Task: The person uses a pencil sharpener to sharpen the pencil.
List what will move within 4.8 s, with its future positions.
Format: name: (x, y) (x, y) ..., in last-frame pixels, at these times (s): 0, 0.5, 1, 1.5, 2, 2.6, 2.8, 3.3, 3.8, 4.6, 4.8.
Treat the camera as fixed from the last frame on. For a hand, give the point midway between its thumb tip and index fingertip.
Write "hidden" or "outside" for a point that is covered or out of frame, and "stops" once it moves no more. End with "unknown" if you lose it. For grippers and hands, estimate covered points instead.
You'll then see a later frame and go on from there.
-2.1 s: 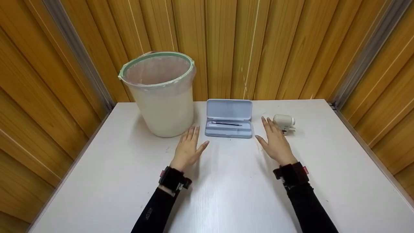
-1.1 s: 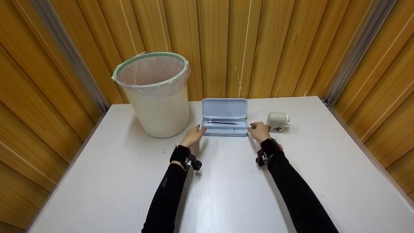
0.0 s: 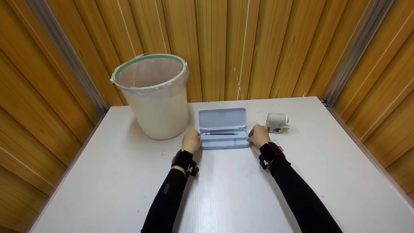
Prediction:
light blue pencil case: (223, 130) (223, 139) (223, 151) stops
dark pencil: (221, 134) (221, 142) (220, 154) (219, 156) (219, 156) (220, 156) (220, 157) (220, 154) (219, 145) stops
left hand: (203, 143) (201, 153) (199, 165) (199, 166) (214, 156) (220, 156) (220, 157) (220, 156) (219, 150) stops
right hand: (253, 141) (255, 149) (253, 162) (253, 163) (253, 163) (253, 163) (254, 163) (253, 163) (252, 163) (273, 121) (276, 120)

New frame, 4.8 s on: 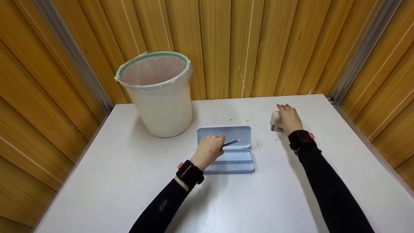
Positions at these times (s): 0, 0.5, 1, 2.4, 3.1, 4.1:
dark pencil: (224, 145) (223, 146) (222, 146) (243, 145) (255, 144) (262, 143)
white hand-crank pencil sharpener: (280, 121) (281, 121) (281, 131) (281, 148) stops
left hand: (223, 149) (221, 151) (220, 151) (245, 148) (255, 147) (262, 146)
right hand: (282, 118) (282, 121) (283, 130) (283, 148) stops

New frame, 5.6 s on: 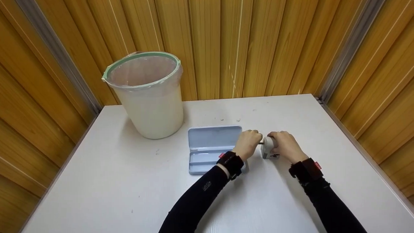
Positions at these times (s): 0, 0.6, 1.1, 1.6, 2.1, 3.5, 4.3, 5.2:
left hand: (262, 144) (263, 147) (281, 145) stops
right hand: (274, 147) (274, 146) (288, 147) (289, 152) (288, 154) (297, 143) (292, 134) (287, 141)

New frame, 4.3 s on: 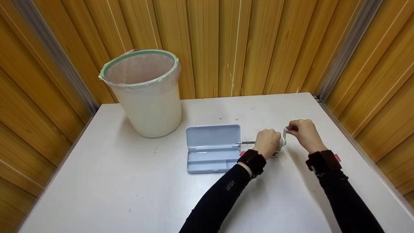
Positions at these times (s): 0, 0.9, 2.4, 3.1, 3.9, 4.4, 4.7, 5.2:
right hand: (291, 133) (285, 139) (286, 155) (292, 158) (295, 146) (293, 138) (292, 136) (288, 133)

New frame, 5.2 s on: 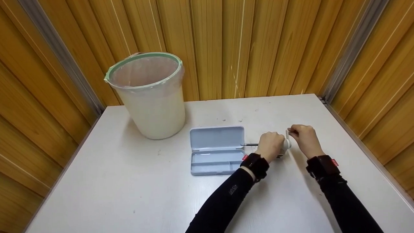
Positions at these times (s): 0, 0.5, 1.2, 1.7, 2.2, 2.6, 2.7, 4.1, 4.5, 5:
right hand: (293, 135) (291, 138) (292, 149) (292, 155) (294, 161) (296, 162) (296, 162) (301, 155) (301, 153) (301, 146)

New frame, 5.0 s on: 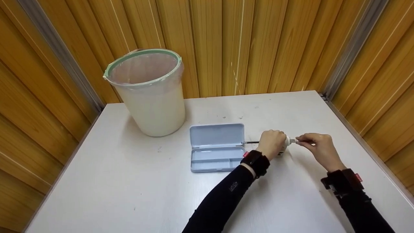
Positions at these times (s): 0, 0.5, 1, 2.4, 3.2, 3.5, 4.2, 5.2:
right hand: (301, 143) (297, 133) (295, 131) (291, 133) (292, 144) (292, 150) (292, 156) (298, 156)

